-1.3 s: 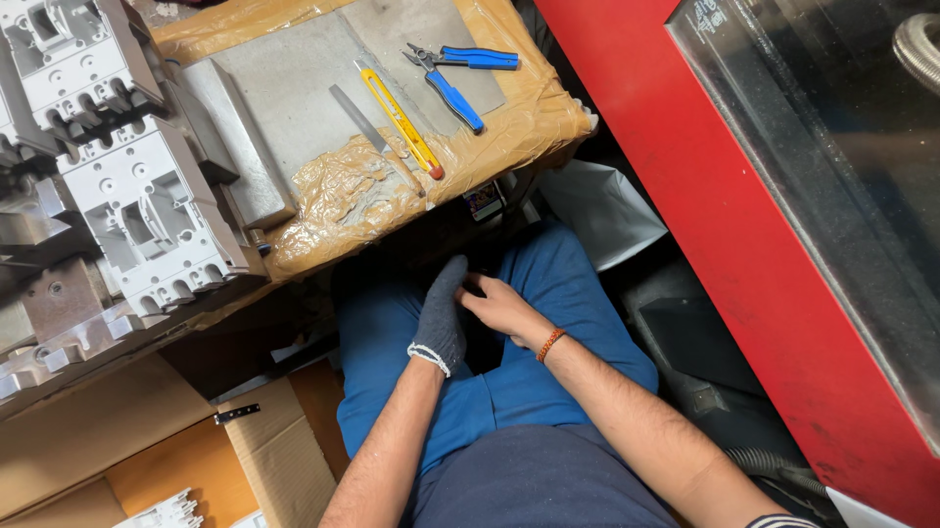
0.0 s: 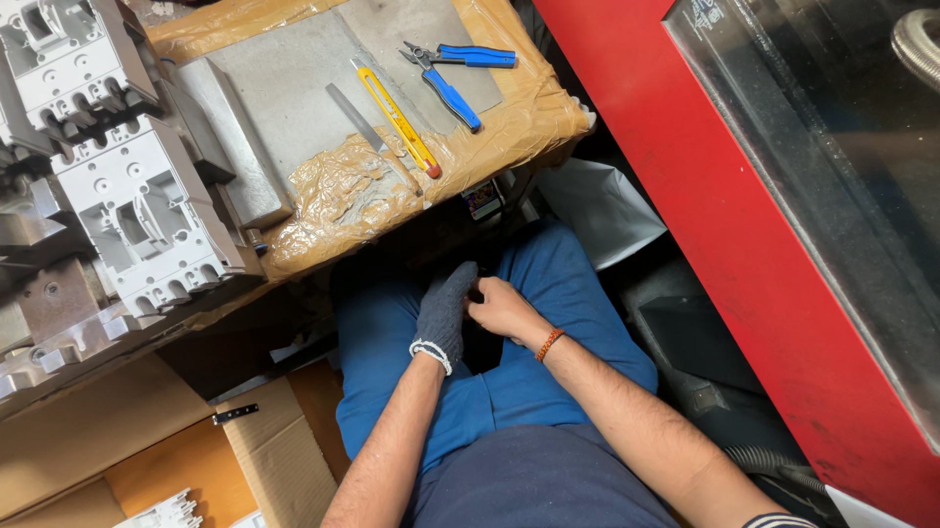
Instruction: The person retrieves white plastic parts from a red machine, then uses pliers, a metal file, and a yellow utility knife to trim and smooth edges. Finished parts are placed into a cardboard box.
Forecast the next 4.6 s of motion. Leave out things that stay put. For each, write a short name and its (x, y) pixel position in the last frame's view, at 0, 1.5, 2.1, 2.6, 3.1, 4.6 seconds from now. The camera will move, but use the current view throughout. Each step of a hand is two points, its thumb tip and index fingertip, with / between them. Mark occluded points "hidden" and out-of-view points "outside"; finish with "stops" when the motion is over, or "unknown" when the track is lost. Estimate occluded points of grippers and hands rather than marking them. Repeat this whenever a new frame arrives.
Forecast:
left hand: (466, 271)/(472, 279) (424, 246)/(457, 220) (396, 248)/(435, 208) (400, 248)/(433, 218) (403, 245)/(441, 214) (425, 244)/(455, 219)
right hand: (460, 302)/(463, 301) (492, 279)/(495, 280) (501, 306)/(499, 290) (484, 325)/(483, 318) (482, 316)/(482, 313) (508, 259)/(503, 252)

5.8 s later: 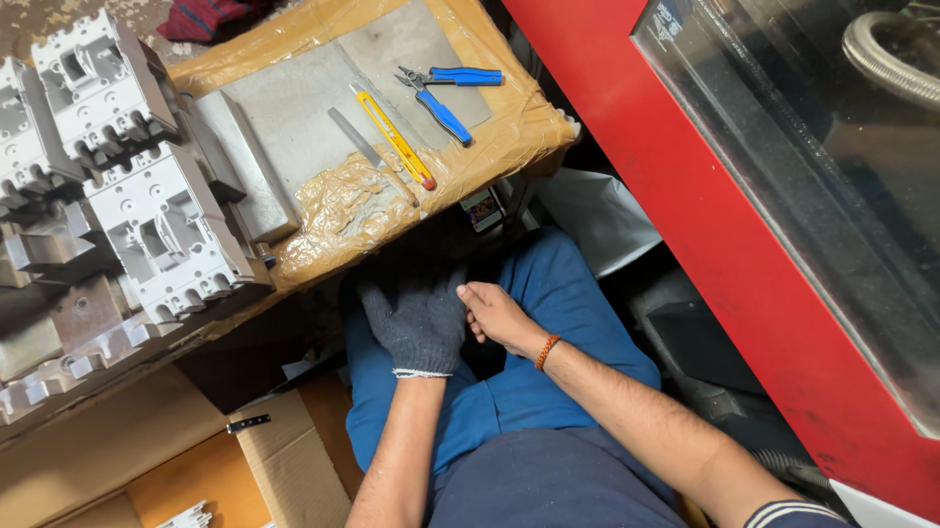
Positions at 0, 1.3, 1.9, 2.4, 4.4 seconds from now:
red sliding machine door with window: (778, 213) (778, 213) (778, 213) (778, 213) outside
left hand: (362, 287)/(416, 250) (505, 270)/(510, 262) (495, 282)/(481, 271) (774, 467)/(820, 428) (810, 101)/(798, 42)
right hand: (460, 288)/(467, 310) (507, 296)/(514, 301) (467, 312)/(464, 298) (462, 313)/(471, 314) outside

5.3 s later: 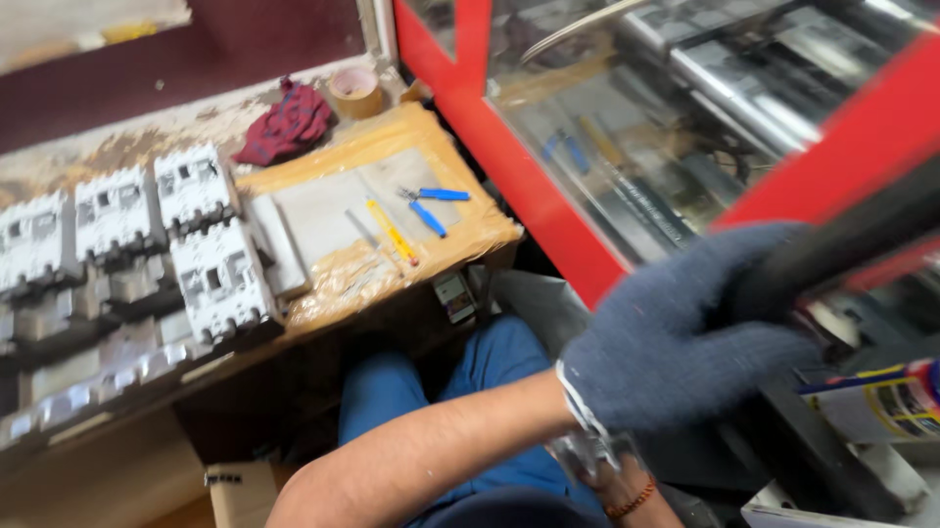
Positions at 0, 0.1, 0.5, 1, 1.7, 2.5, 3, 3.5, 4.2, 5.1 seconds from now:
blue-handled cutting pliers: (429, 202) (429, 202) (429, 202) (429, 202) (429, 202) (438, 206) (453, 398) (435, 352) (407, 297) (441, 385)
white plastic breaker housing: (595, 447) (549, 380) (549, 384) (517, 368) (406, 400) (412, 405) (371, 299) (379, 262) (380, 261) (376, 249)
red sliding machine door with window: (705, 154) (702, 167) (701, 223) (655, 240) stops
left hand: (807, 358)/(801, 264) (848, 426)/(849, 328) outside/(820, 449) (433, 360)/(451, 353) (358, 385)/(390, 371) (361, 386)/(391, 374) (373, 285)/(367, 276) (416, 220)/(385, 228) (413, 214)/(389, 223) (399, 212)/(371, 159)
right hand: (601, 391)/(557, 390) (582, 389)/(541, 392) (572, 357)/(535, 357) (571, 324)/(513, 327) (383, 245)/(361, 213) (433, 218)/(439, 193) (455, 377)/(447, 384) (434, 382)/(439, 335) (416, 328)/(415, 268) (428, 404)/(436, 381)

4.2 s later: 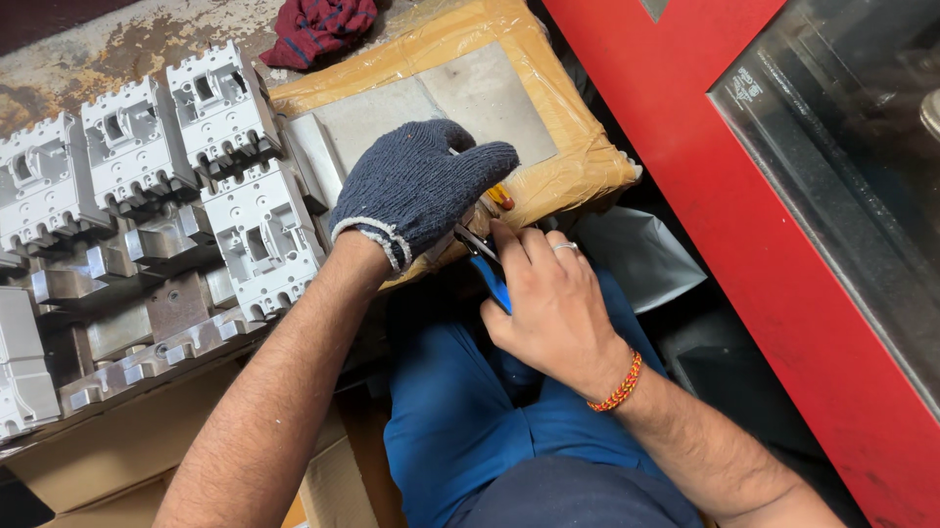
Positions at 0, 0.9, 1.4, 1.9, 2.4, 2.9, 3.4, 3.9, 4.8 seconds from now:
blue-handled cutting pliers: (492, 267) (507, 335) (499, 337) (497, 338) (502, 334) (503, 265) (487, 249) (545, 270) (555, 287)
white plastic breaker housing: (458, 217) (461, 214) (435, 219) (417, 215) (445, 210) (447, 214) (449, 213) (453, 209) (442, 201)
left hand: (507, 158)/(467, 162) (496, 163)/(456, 77) (455, 213)/(436, 162) (440, 187)/(420, 107) (479, 159)/(441, 154) (499, 171)/(473, 153) (493, 176)/(499, 162) (493, 171)/(486, 161) (492, 203)/(443, 156)
right hand: (500, 301)/(501, 226) (494, 355)/(500, 328) (486, 358)/(500, 326) (481, 355)/(496, 327) (486, 349)/(499, 323) (488, 295)/(504, 226) (478, 281)/(491, 216) (544, 281)/(536, 261) (545, 296)/(556, 269)

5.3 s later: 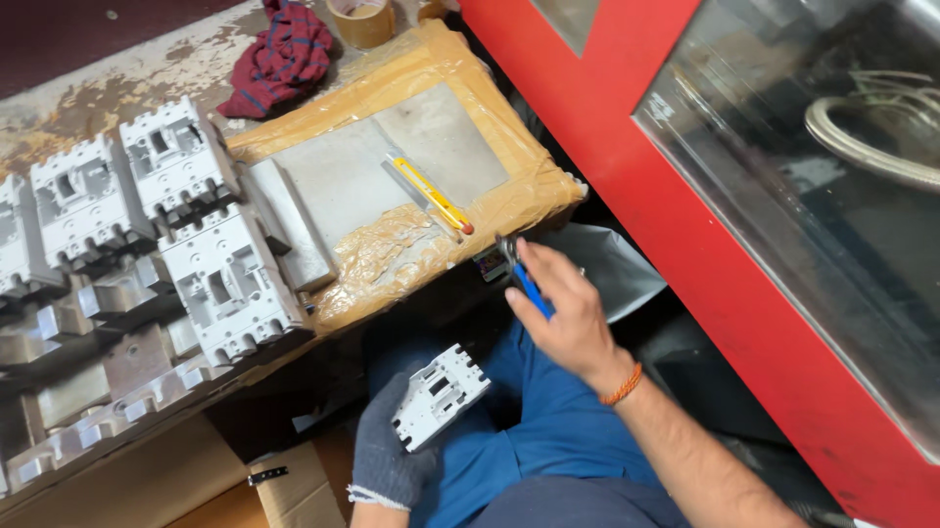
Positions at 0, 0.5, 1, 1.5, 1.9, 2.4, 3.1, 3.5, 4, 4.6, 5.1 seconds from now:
blue-handled cutting pliers: (529, 283) (461, 165) (470, 160) stops
flat metal file: (420, 201) (420, 201) (412, 194) (479, 357) (473, 369) (459, 289) (453, 283) (438, 266) (435, 265) (468, 358) (471, 345)
white plastic breaker housing: (439, 396) (446, 389) (448, 391) (424, 355) (420, 240) (423, 242) (423, 224) (423, 231) (421, 241) (417, 238) (402, 225)
left hand: (400, 375)/(419, 361) (404, 371)/(423, 359) (407, 376)/(424, 359) (416, 348)/(411, 308) (459, 207)/(427, 194) (464, 206)/(452, 216) (466, 214)/(452, 222) (461, 216)/(459, 219) (444, 220)/(469, 210) (460, 199)/(413, 147) (420, 237)/(367, 171)
right hand: (512, 294)/(522, 244) (431, 186)/(434, 177) (437, 208)/(449, 211) (487, 358)/(483, 368) (474, 370)/(488, 395) (470, 308)/(483, 333) (459, 287)/(475, 322) (446, 274)/(463, 305) (447, 277)/(456, 304) (473, 359)/(488, 380) (474, 348)/(483, 369)

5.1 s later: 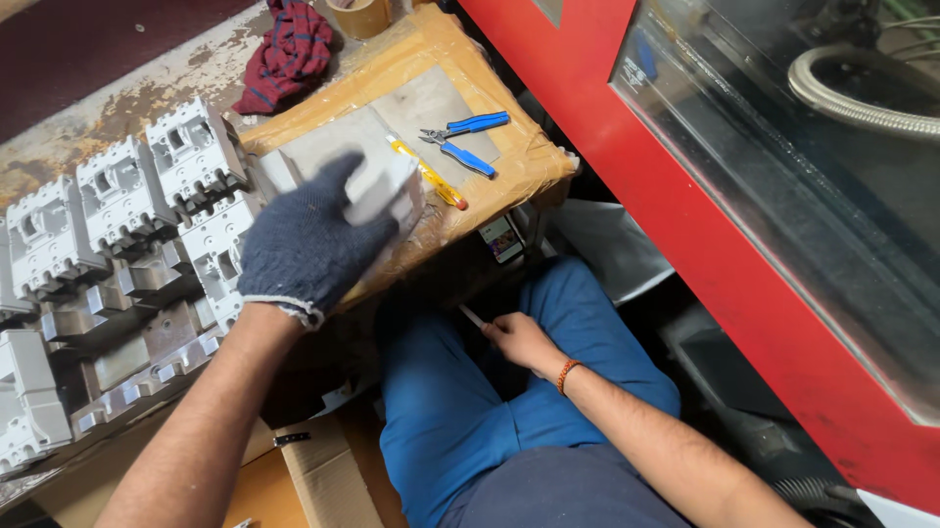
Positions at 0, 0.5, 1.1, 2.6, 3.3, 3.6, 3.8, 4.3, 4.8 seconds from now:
flat metal file: (479, 321) (481, 323) (482, 322) (433, 247) (429, 235) (452, 263) (474, 309) (465, 285) (435, 249)
white plastic breaker housing: (386, 202) (397, 211) (404, 222) stops
left hand: (401, 213)/(352, 153) (425, 185)/(403, 138) (446, 179)/(399, 174) (432, 203)/(448, 198) (429, 197)/(445, 194) (430, 186)/(448, 187) (437, 179)/(445, 187) (441, 183)/(445, 198) (435, 192)/(450, 197)
right hand: (482, 325)/(492, 345) (482, 325)/(494, 344) (483, 326)/(497, 346) (441, 252)/(457, 283) (429, 238)/(442, 269) (460, 278)/(478, 308) (488, 317)/(507, 345) (480, 300)/(490, 326) (443, 256)/(457, 283)

